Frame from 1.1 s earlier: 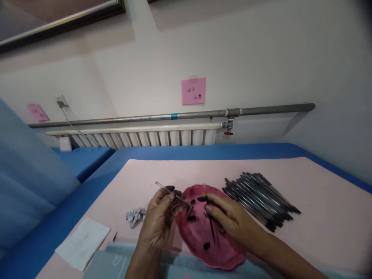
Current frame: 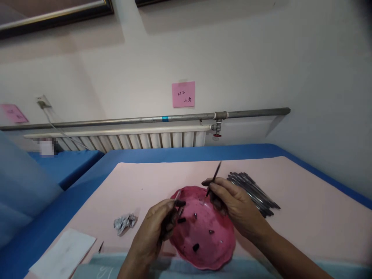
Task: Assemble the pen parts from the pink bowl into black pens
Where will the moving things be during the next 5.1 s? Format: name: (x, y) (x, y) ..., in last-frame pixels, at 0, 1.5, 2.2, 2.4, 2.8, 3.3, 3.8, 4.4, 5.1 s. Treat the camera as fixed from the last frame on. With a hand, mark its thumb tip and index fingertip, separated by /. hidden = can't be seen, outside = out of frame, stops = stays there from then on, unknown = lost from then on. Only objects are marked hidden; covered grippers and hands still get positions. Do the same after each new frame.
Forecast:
clear pen barrel: (173, 209) (166, 201) (170, 206) (170, 207) (186, 219) (189, 219) (187, 218) (185, 218) (166, 198)
black ink refill: (213, 180) (160, 178) (166, 187) (169, 187) (190, 203) (194, 203) hidden hidden hidden
black rubber grip sleeve: (182, 220) (182, 220) (184, 209) (185, 206) (203, 180) (198, 189) (193, 198) (189, 198) (156, 184)
black pen end plug: (196, 247) (196, 247) (196, 247) (196, 247) (196, 247) (196, 247) (196, 247) (196, 247) (189, 228)
left hand: (174, 201)/(182, 206) (168, 195)/(171, 188) (172, 196)/(173, 188) (175, 198)/(177, 192) (190, 214)/(194, 209) (194, 215)/(198, 214) (192, 213)/(194, 216) (190, 210)/(192, 210) (171, 198)/(169, 195)

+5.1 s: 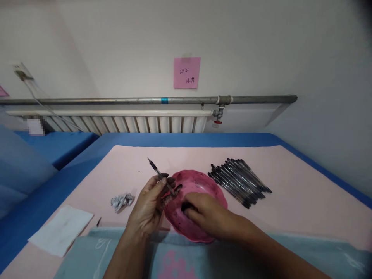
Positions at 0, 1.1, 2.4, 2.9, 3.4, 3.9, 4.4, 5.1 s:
clear pen barrel: (163, 179) (167, 181) (169, 182) (161, 183) (172, 191) (182, 198) stops
black rubber grip sleeve: (153, 165) (152, 175) (153, 173) (154, 169) (180, 175) (194, 189) (196, 192) (193, 190)
black pen end plug: (184, 207) (184, 193) (185, 191) hidden hidden hidden hidden hidden
silver pen tip cone: (204, 211) (204, 211) hidden hidden (195, 187) (201, 179) (200, 185) (197, 184)
left hand: (169, 179)/(167, 177) (174, 182)/(173, 180) (175, 181)/(174, 181) (167, 180)/(168, 176) (176, 184)/(173, 197) (187, 193)/(179, 209) (190, 195)/(191, 208) (185, 194)/(192, 204)
right hand: (190, 211)/(185, 215) (187, 190)/(186, 189) (186, 193)/(186, 197) (206, 202)/(205, 208) (199, 187)/(194, 189) (204, 178)/(203, 176) (203, 187)/(200, 179) (199, 182)/(199, 184)

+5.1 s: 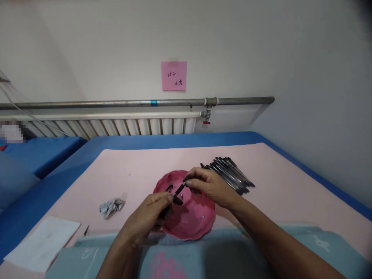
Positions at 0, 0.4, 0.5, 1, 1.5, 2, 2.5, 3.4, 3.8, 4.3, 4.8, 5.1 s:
clear pen barrel: (171, 200) (171, 200) (172, 200) (171, 199) (171, 200) (157, 188) (163, 193) (163, 200) (158, 189) (147, 203) (132, 220) (131, 223)
black rubber grip sleeve: (180, 189) (178, 190) (179, 191) (179, 190) (178, 191) (161, 176) (169, 183) hidden hidden hidden hidden hidden
silver pen tip cone: (185, 184) (183, 184) (184, 185) (184, 185) (183, 185) (164, 169) (173, 178) hidden hidden hidden hidden hidden
pen cap with black clip: (169, 189) (169, 189) (169, 189) (169, 189) (169, 189) (167, 192) (182, 173) (172, 190) (167, 177) (152, 185) (135, 204) (134, 205)
left hand: (173, 194)/(180, 203) (173, 194)/(180, 204) (173, 194)/(180, 204) (174, 195)/(180, 205) (174, 195)/(176, 207) (160, 185)/(161, 193) (166, 190)/(167, 200) (168, 197)/(171, 204) (164, 185)/(165, 185) (147, 204)/(150, 197) (131, 230)/(132, 220) (131, 231)/(132, 221)
right hand: (187, 181)/(187, 183) (183, 183)/(184, 185) (184, 183)/(185, 185) (184, 182)/(184, 185) (183, 183)/(183, 183) (173, 195)/(167, 196) (184, 176)/(177, 172) (182, 191)/(170, 187) (196, 199)/(188, 199) (265, 250)/(252, 243) (271, 269)/(255, 263) (268, 268)/(252, 262)

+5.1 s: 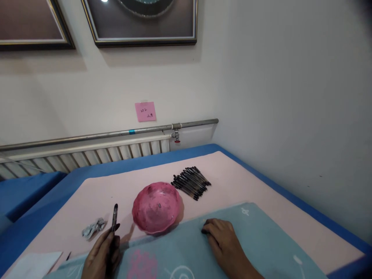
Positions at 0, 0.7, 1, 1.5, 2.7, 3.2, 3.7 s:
clear pen barrel: (113, 229) (171, 239) (195, 212) (181, 195) (186, 199) (189, 204) (189, 203)
pen cap with black clip: (115, 213) (158, 224) (186, 194) (172, 189) (174, 193) (175, 198) (177, 198)
left hand: (112, 234)/(114, 228) (172, 238)/(173, 232) (156, 233)/(156, 221) (146, 240)/(151, 233) unknown
right hand: (210, 233)/(201, 233) (189, 260)/(179, 252) (202, 227)/(196, 223) (191, 202)/(188, 203) (194, 202)/(191, 202) (199, 209)/(195, 209) (195, 212)/(196, 210)

